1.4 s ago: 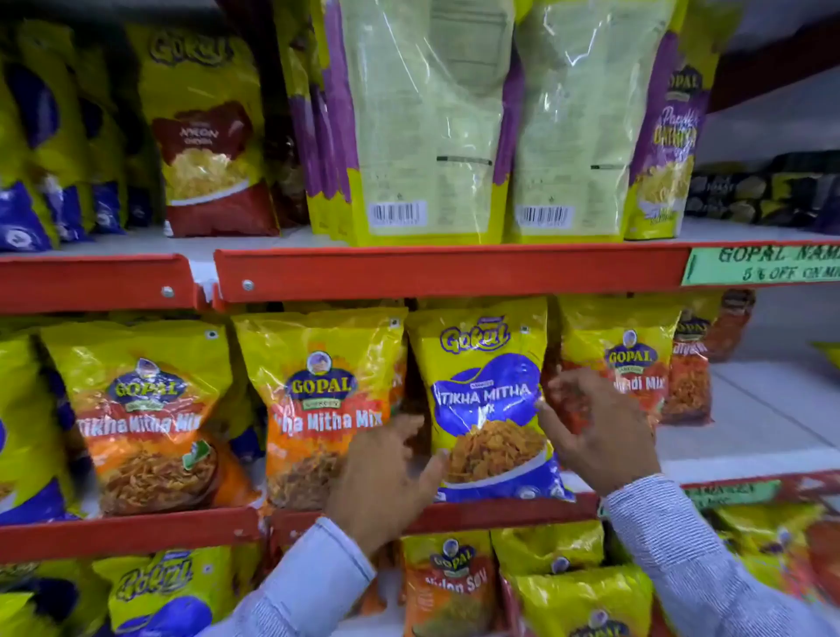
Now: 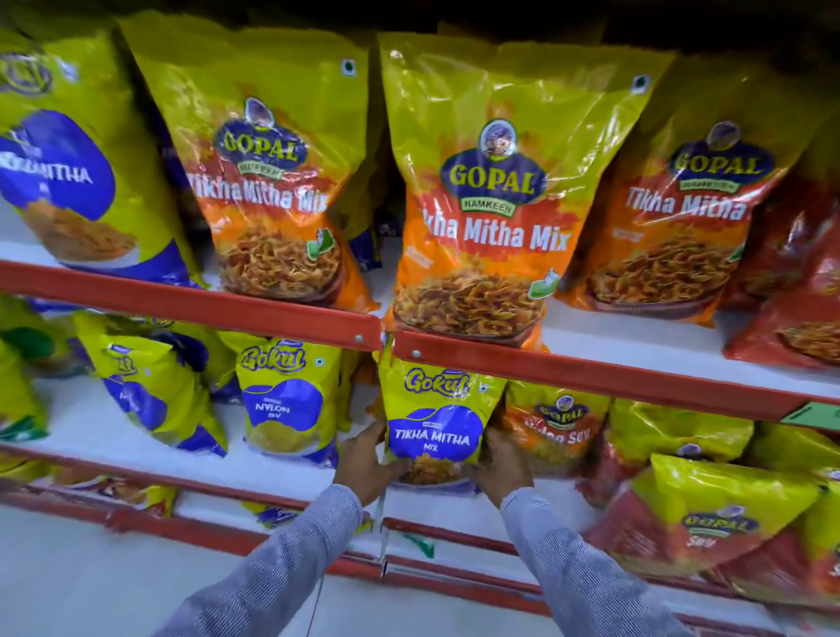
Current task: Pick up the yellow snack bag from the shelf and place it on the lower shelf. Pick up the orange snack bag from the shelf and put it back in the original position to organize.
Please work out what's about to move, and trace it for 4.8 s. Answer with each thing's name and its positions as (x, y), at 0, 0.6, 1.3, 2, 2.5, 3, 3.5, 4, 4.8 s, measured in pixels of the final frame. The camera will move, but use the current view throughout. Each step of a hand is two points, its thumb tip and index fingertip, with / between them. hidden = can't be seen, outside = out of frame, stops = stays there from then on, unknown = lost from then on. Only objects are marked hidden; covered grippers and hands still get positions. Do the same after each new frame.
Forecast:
orange and yellow Gopal Tikha Mitha Mix bag: (265, 173) (265, 173) (265, 171) (584, 193) (727, 241) (707, 261) (690, 261) (685, 255) (669, 257)
left hand: (413, 467)/(406, 424) (269, 312)/(240, 247) (236, 285)/(198, 210) (517, 376)/(467, 248) (740, 340)/(684, 266) (724, 318)/(662, 234) (707, 139)/(753, 84) (690, 284)/(728, 212) (671, 270)/(645, 236)
right hand: (454, 474)/(465, 439) (328, 293)/(361, 215) (279, 294)/(307, 209) (616, 371)/(637, 279) (786, 327)/(799, 282) (831, 314)/(838, 270) outside (805, 283)/outside (827, 268)/(838, 249)

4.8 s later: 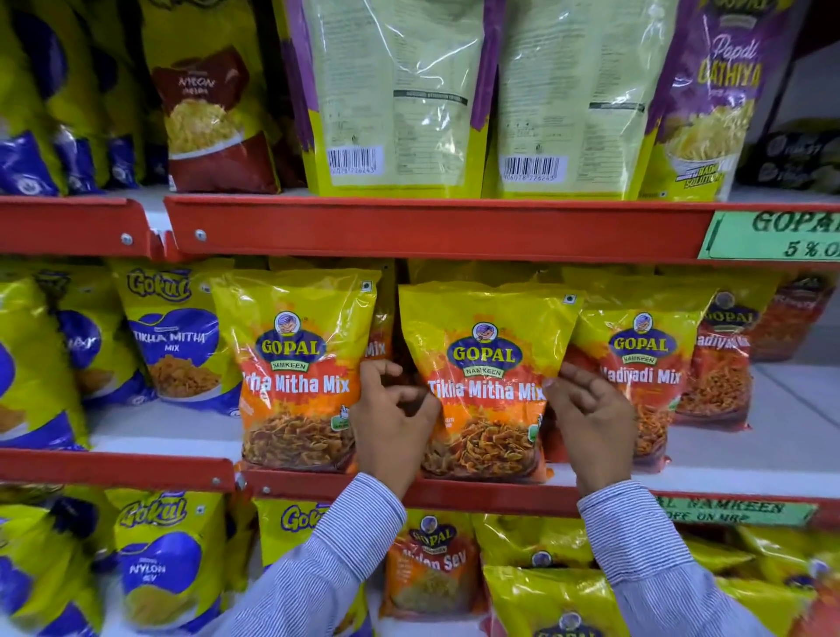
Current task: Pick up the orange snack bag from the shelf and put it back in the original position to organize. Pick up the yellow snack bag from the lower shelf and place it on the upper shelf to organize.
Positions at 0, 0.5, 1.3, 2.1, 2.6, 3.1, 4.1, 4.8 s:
yellow and blue Gokul Tikha Mitha Mix bag: (295, 536) (295, 536) (295, 536) (295, 536) (312, 562) (266, 521) (127, 350) (130, 367)
left hand: (434, 397)/(400, 376) (434, 392)/(406, 371) (446, 398)/(446, 351) (282, 613)/(290, 588) (297, 633)/(291, 577) (235, 602)/(228, 530) (85, 401)/(101, 374) (80, 305)/(97, 270)
right hand: (547, 383)/(556, 369) (546, 378)/(561, 365) (527, 388)/(557, 334) (402, 599)/(389, 581) (339, 634)/(353, 577) (308, 611)/(321, 545) (153, 411)/(175, 373) (167, 313)/(166, 279)

